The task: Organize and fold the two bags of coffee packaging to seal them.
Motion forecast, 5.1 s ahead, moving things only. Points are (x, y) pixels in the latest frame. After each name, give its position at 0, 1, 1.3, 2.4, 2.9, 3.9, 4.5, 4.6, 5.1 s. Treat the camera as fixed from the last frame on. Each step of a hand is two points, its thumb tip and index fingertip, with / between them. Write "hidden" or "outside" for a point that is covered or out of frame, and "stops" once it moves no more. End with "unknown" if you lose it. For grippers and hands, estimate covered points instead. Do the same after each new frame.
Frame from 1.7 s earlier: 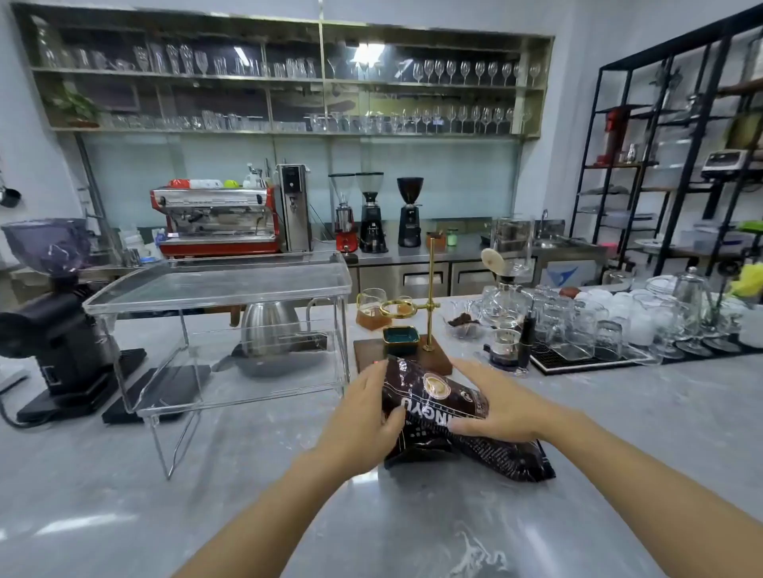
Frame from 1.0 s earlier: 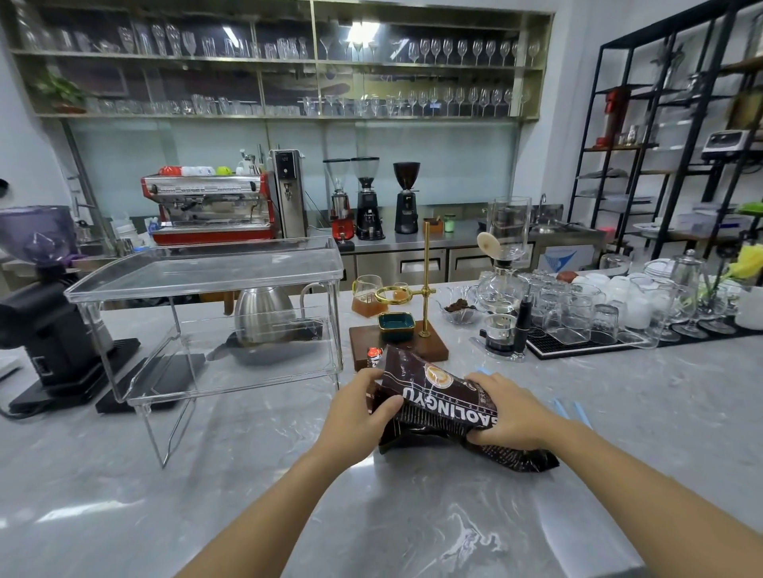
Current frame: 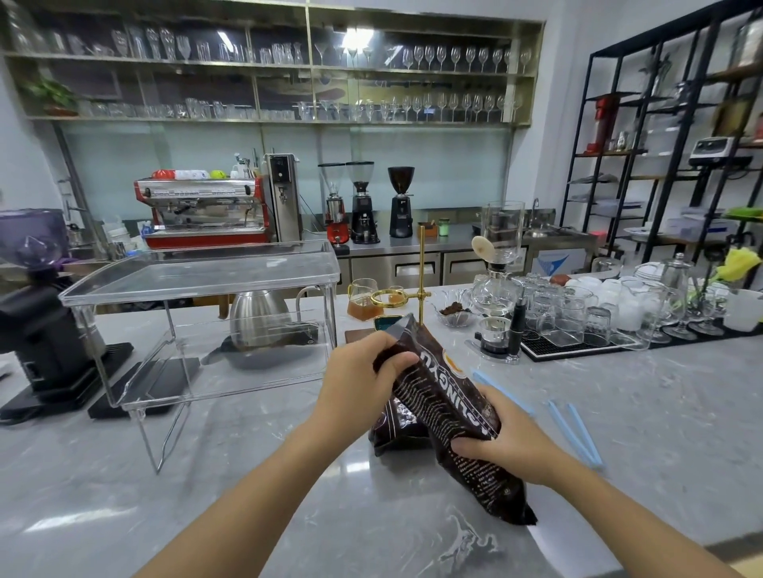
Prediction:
dark brown coffee bag: (448, 411) (430, 381) (409, 397) (387, 420) (399, 443) (394, 437) (390, 442) stops
left hand: (409, 353)/(404, 360) (414, 417)/(415, 386) (392, 420)/(400, 393) (377, 426)/(378, 414) (392, 421)/(392, 415) (391, 427)/(386, 413) (382, 410)/(380, 389) stops
right hand: (451, 451)/(456, 395) (417, 394)/(439, 371) (419, 388)/(416, 368) (391, 424)/(405, 394) (400, 427)/(405, 404) (396, 427)/(397, 410) (402, 415)/(432, 373) (402, 419)/(431, 398) (408, 402)/(411, 388)

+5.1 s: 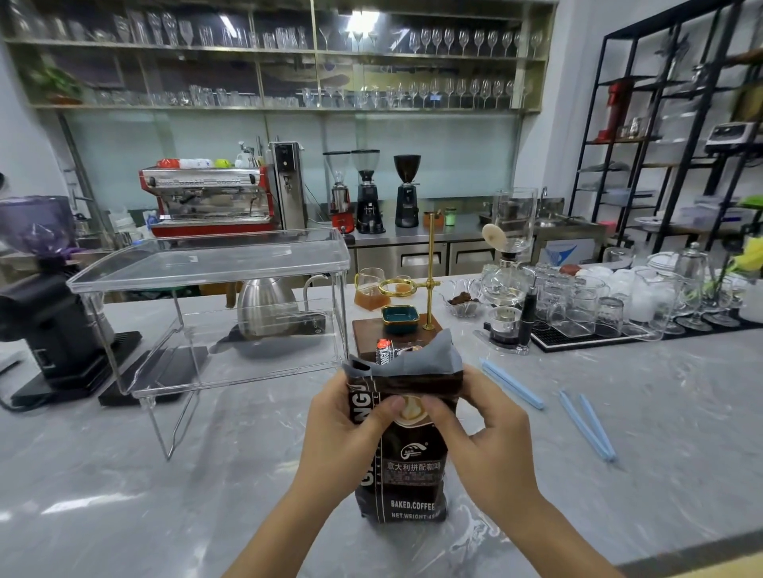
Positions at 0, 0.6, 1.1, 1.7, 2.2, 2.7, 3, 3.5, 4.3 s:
dark brown coffee bag: (403, 437) (405, 439) (407, 435) (400, 402) (400, 428) (401, 428) (401, 446) (403, 447) (408, 452)
left hand: (401, 400)/(391, 377) (389, 384)/(391, 372) (387, 380)/(392, 362) (370, 349)/(381, 351) (376, 369)/(388, 367) (372, 377)/(391, 373) (354, 387)/(383, 375) (385, 392)/(383, 381) (390, 380)/(399, 385)
right hand: (422, 392)/(425, 378) (435, 373)/(463, 345) (428, 384)/(422, 371) (417, 343)/(406, 334) (423, 368)/(410, 361) (428, 372)/(412, 363) (439, 382)/(423, 370) (432, 385)/(423, 363) (410, 388)/(413, 388)

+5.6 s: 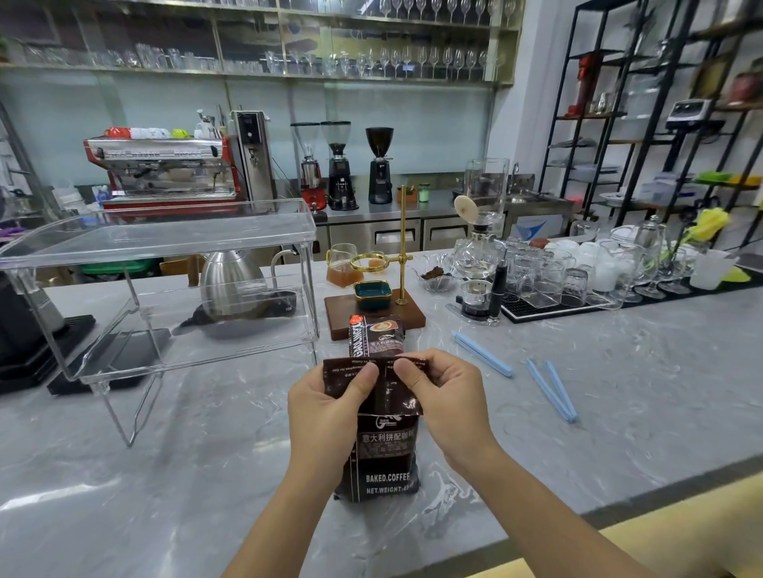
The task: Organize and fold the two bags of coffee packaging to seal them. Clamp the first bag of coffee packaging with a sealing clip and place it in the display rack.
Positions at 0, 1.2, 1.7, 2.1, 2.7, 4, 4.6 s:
light blue sealing clip: (553, 391) hidden (544, 386) (558, 379) (476, 355) (466, 360) (433, 372)
left hand: (374, 369)/(370, 371) (391, 387)/(375, 374) (387, 388)/(370, 377) stops
right hand: (395, 365)/(391, 361) (518, 366)/(516, 352) (556, 401)/(551, 404) (568, 392)/(564, 391) (505, 355)/(493, 356) (504, 356)/(485, 351) (473, 356)/(449, 359)

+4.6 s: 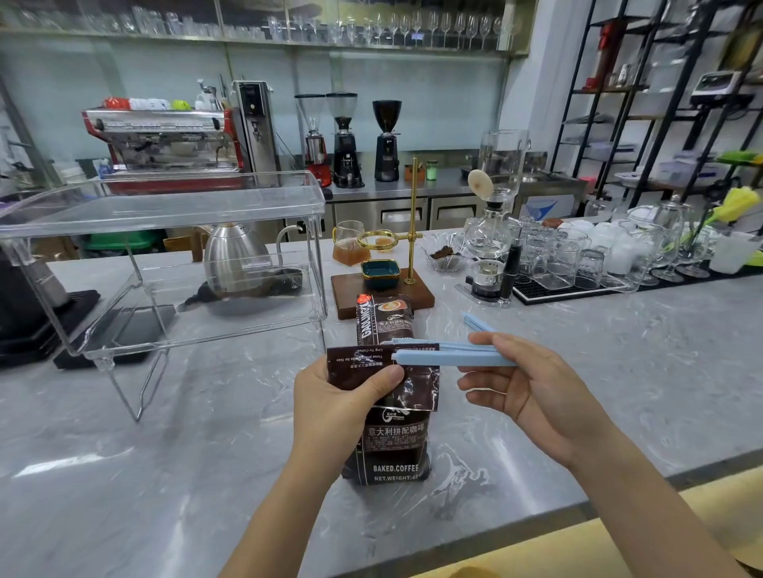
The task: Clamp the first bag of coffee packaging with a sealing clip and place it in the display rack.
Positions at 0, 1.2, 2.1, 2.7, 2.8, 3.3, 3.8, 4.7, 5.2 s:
light blue sealing clip: (453, 354) (378, 357) (373, 355) (375, 357) (375, 357) (377, 357) (378, 359) (380, 356) (382, 348)
left hand: (401, 374)/(385, 362) (400, 375)/(390, 356) (402, 370)/(391, 353) (393, 375)/(388, 359) (392, 374)/(386, 358) (336, 344)/(360, 338) (341, 346)/(360, 345) (380, 390)/(379, 383) (397, 480)/(372, 405)
right hand: (492, 338)/(466, 340) (409, 355)/(392, 342) (398, 358)/(381, 346) (400, 354)/(384, 347) (399, 354)/(383, 349) (400, 353)/(385, 344) (400, 355)/(385, 346) (399, 397)/(397, 380) (384, 484)/(397, 415)

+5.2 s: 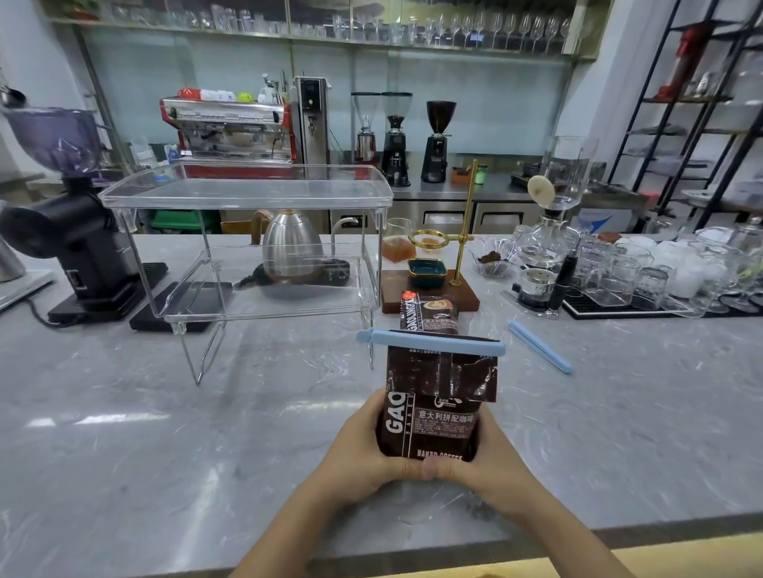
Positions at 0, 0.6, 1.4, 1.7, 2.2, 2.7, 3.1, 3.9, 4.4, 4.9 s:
dark brown coffee bag: (435, 403) (406, 390) (308, 314) (306, 286) (312, 271) (319, 258) (320, 252) (324, 260) stops
light blue sealing clip: (432, 343) (400, 311) (292, 233) (300, 224) (307, 223) (320, 217) (321, 223) (324, 234) (318, 237) (315, 237)
left hand: (438, 472)/(417, 397) (403, 454)/(388, 394) (283, 328)/(280, 304) (300, 338)/(283, 279) (300, 303)/(284, 268) (307, 278)/(291, 257) (318, 270)/(300, 259) (322, 274)/(309, 240) (317, 277)/(311, 252) (325, 285)/(315, 244)
right hand: (424, 475)/(440, 410) (395, 438)/(411, 388) (303, 387)/(326, 298) (301, 344)/(310, 288) (312, 308)/(336, 255) (324, 290)/(331, 251) (327, 287)/(327, 257) (327, 294)/(342, 234) (335, 298)/(338, 245) (333, 306)/(327, 247)

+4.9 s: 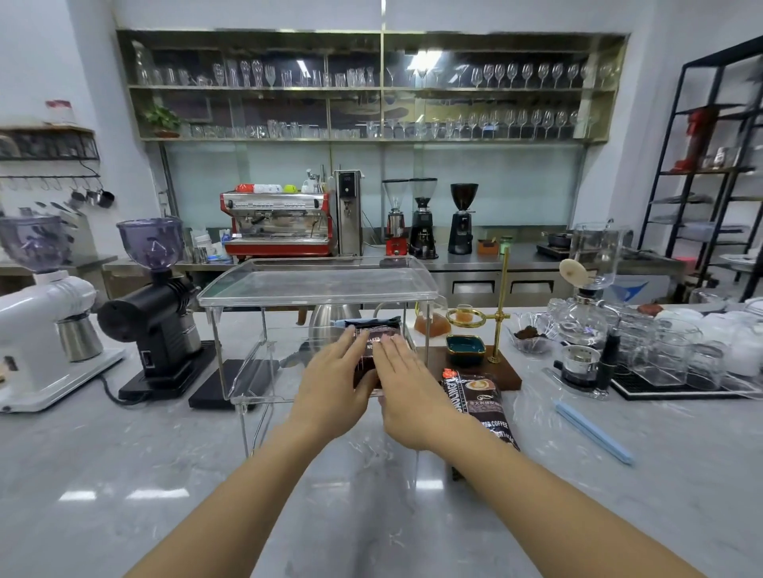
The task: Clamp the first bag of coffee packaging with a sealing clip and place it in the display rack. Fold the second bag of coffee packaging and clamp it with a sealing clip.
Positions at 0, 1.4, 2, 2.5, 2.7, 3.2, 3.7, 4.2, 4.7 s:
dark brown coffee bag with red sticker: (480, 412) (478, 418) (478, 399) (500, 404) (499, 408) (487, 431) (489, 434) (492, 447) (489, 446)
left hand: (375, 369)/(365, 330) (477, 449)/(471, 426) (473, 486)/(456, 439) (480, 477)/(462, 424) (490, 475)/(466, 425) (491, 457)/(478, 436) (486, 462)/(476, 444) (486, 465)/(486, 455) (487, 461)/(485, 452)
right hand: (382, 391)/(377, 334) (493, 447)/(488, 435) (503, 467)/(511, 420) (499, 464)/(526, 408) (497, 469)/(529, 409) (489, 473)/(505, 421) (491, 473)/(508, 434) (544, 433)/(495, 435) (527, 441)/(497, 447)

